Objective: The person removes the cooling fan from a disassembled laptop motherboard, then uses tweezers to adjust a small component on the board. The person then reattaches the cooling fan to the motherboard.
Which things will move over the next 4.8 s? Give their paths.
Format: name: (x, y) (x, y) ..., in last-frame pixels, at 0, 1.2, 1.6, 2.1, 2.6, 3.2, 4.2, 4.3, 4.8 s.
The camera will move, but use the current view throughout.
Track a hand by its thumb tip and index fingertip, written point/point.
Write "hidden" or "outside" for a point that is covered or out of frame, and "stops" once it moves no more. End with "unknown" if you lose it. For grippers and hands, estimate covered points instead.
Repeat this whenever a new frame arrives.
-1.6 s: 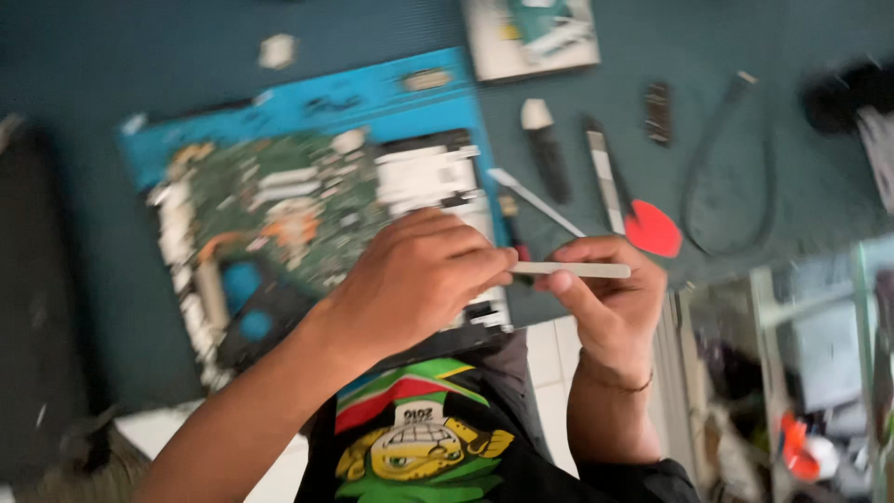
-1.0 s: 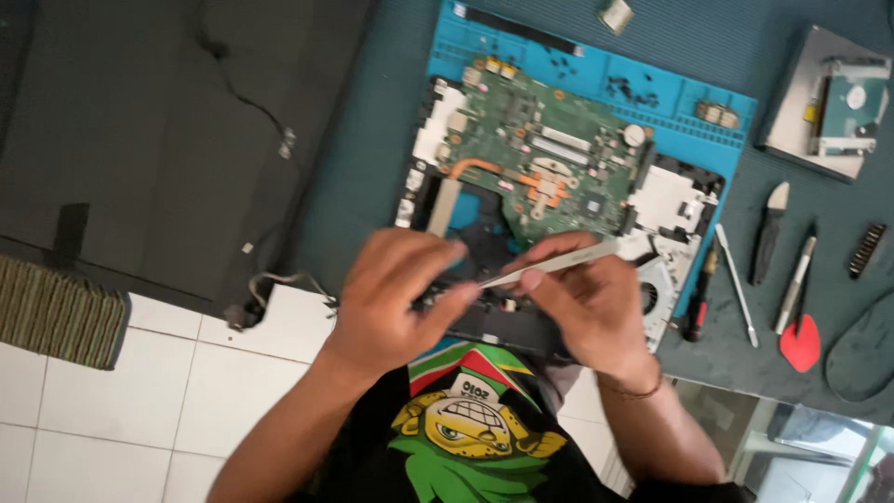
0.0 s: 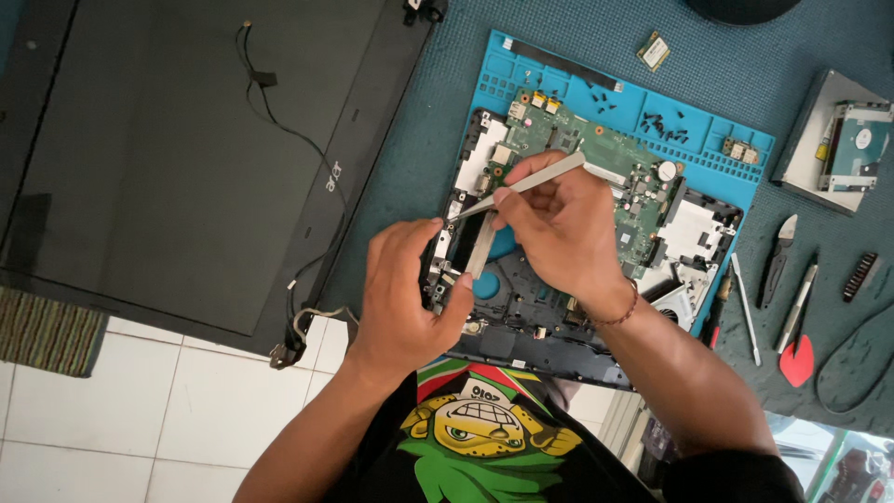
left hand: (467, 277)/(440, 223) (449, 266)/(439, 222) (451, 265)/(441, 223) (452, 263)/(441, 223) (450, 264)/(440, 225) (451, 265)/(441, 223) (455, 268)/(455, 242) (444, 263)/(447, 237) (445, 259)/(449, 242)
right hand: (507, 192)/(508, 182) (512, 191)/(514, 187) (513, 190)/(513, 186) (512, 194)/(513, 190) (516, 190)/(514, 188) (506, 204)/(509, 203) (521, 195)/(523, 188) (518, 198)/(520, 191) (508, 196)/(509, 188)

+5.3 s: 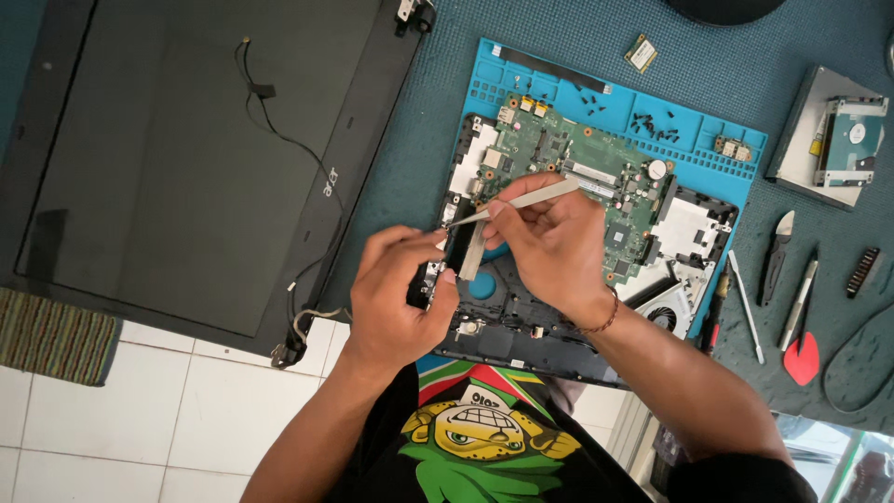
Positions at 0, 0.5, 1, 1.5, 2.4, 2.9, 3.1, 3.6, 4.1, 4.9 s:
silver metal tweezers: (514, 203) (513, 208) (454, 191) (421, 187) (413, 182) (398, 162) (399, 158) (399, 158) (400, 158) (456, 167)
left hand: (448, 268)/(446, 257) (440, 265)/(436, 249) (431, 241)/(442, 227) (442, 246)/(442, 236) (445, 245)/(443, 231) (444, 244)/(444, 229) (441, 242)/(443, 231) (440, 242)/(443, 233) (440, 239)/(446, 230) (442, 233)/(447, 230)
right hand: (500, 205)/(500, 198) (485, 211)/(486, 197) (467, 204)/(432, 148) (435, 204)/(405, 167) (428, 199)/(395, 167) (409, 182)/(386, 155) (410, 180)/(388, 149) (407, 178)/(394, 152) (406, 178)/(391, 148) (450, 170)/(443, 146)

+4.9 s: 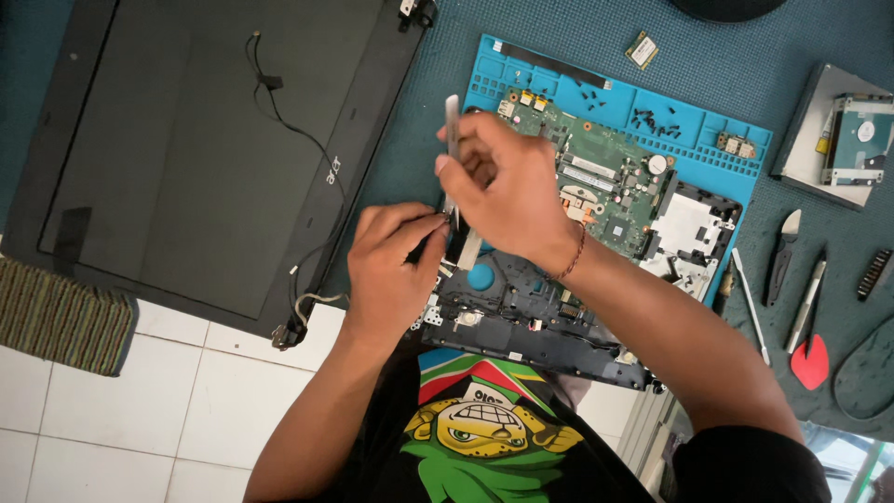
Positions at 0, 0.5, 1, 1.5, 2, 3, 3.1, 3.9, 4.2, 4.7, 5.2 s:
silver metal tweezers: (454, 156) (463, 167) (508, 209) (504, 217) (497, 246) (765, 298) (760, 297) (745, 320) (739, 328) stops
green laptop motherboard: (573, 175) (573, 175) (573, 175) (573, 175) (573, 175) (573, 175) (573, 175) (573, 175) (571, 190) (572, 192) (580, 211)
left hand: (441, 223)/(445, 220) (440, 225)/(450, 216) (440, 221)/(447, 212) (439, 218)/(445, 211) (441, 218)/(449, 216) (420, 241)/(440, 222) (427, 243)/(444, 214) (509, 241)/(498, 182) (520, 228)/(509, 166) (500, 234)/(485, 219) (524, 279)/(494, 285)
right hand: (449, 160)/(442, 136) (458, 179)/(460, 160) (488, 210)/(502, 197) (480, 216)/(494, 209) (470, 240)/(483, 249) (750, 293)/(754, 286) (751, 297)/(763, 287) (749, 296)/(765, 287) (648, 248)/(675, 226) (652, 250)/(659, 228) (662, 255)/(674, 234)

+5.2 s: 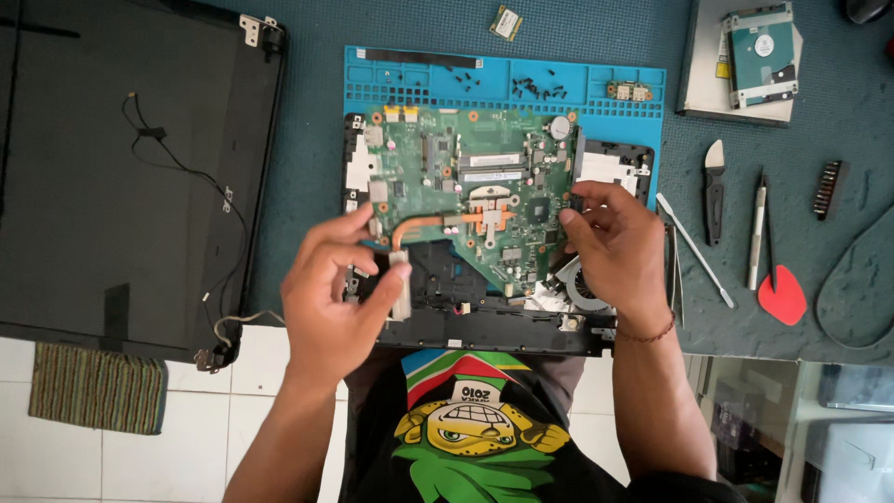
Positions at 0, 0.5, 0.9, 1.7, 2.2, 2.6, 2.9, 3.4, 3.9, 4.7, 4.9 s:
green laptop motherboard: (472, 190) (467, 196) (469, 191) (457, 199) (432, 200) (447, 205) (445, 207) (441, 205) stops
silver cooling fan: (584, 286) (584, 286) (584, 286) (584, 286) (584, 286) (603, 283) (634, 270) (485, 302) (455, 311) stops
left hand: (403, 264)/(371, 275) (409, 288)/(373, 308) (408, 290)/(370, 293) (383, 268)/(350, 224) (374, 277)/(360, 241) (388, 289)/(365, 243) (398, 305)/(350, 247) (387, 319)/(344, 257) (398, 341)/(372, 272) (407, 339)/(372, 275) (404, 335)/(375, 274)
right hand: (571, 217)/(578, 194) (563, 214)/(571, 190) (569, 212)/(573, 189) (571, 182)/(556, 164) (619, 219)/(637, 193) (570, 297)/(628, 242) (617, 292)/(649, 244) (498, 324)/(489, 306) (465, 339)/(459, 313) (472, 341)/(465, 316) (464, 336)/(462, 312)

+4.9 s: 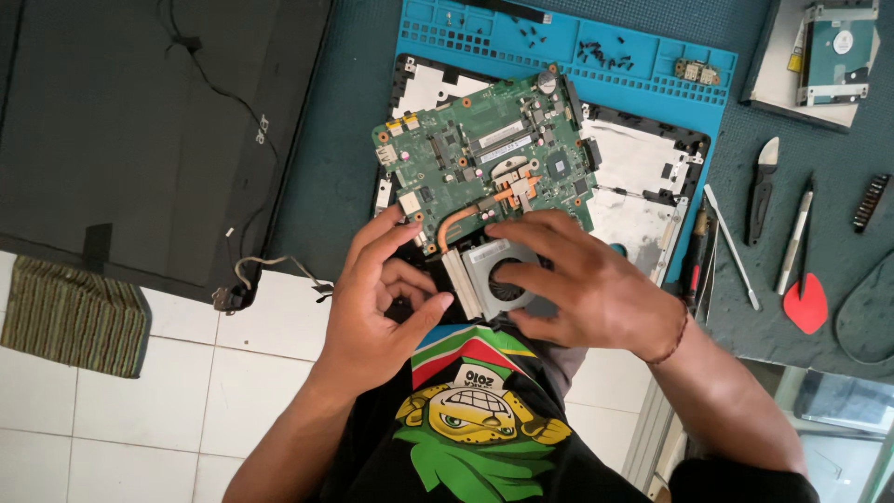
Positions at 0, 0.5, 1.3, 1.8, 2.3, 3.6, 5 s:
silver cooling fan: (503, 278) (504, 275) (497, 267) (490, 263) (486, 263) (481, 256) (488, 257)
left hand: (444, 296)/(421, 229) (447, 298)/(420, 232) (443, 293)/(417, 226) (439, 290)/(412, 218) (455, 298)/(398, 211) (461, 296)/(411, 217) (421, 272)/(410, 232)
right hand: (504, 305)/(507, 280) (504, 297)/(507, 281) (501, 299)/(502, 268) (498, 300)/(506, 272) (496, 301)/(516, 276) (501, 281)/(513, 267) (494, 283)/(510, 273)

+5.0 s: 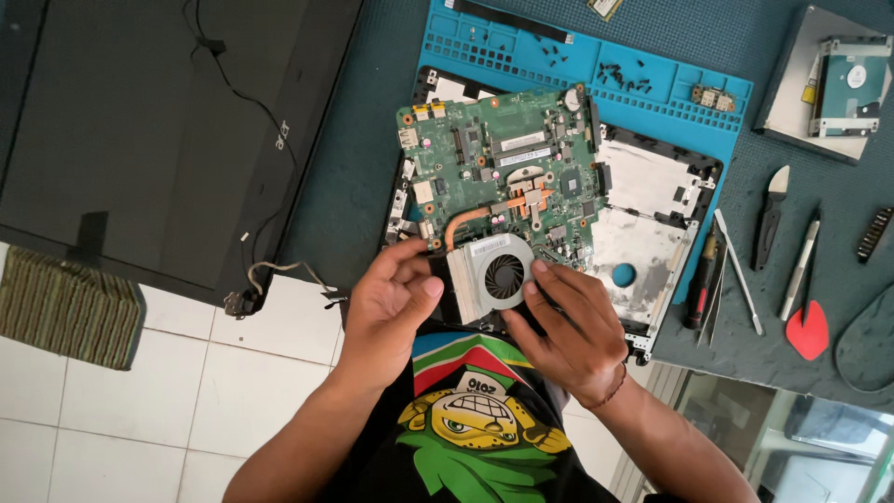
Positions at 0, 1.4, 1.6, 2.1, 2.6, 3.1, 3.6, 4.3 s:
green laptop motherboard: (503, 170) (519, 169) (518, 168) (518, 169) stops
left hand: (431, 284)/(421, 242) (438, 271)/(428, 242) (434, 270)/(423, 239) (436, 267)/(426, 237) (437, 266)/(428, 234) (442, 268)/(436, 238) (443, 267)/(438, 231) (438, 265)/(433, 230)
right hand: (507, 299)/(522, 290) (510, 292)/(525, 255) (504, 288)/(518, 238) (506, 290)/(516, 239) (501, 291)/(518, 237) (502, 291)/(523, 233) (509, 295)/(522, 239) (508, 302)/(523, 241)

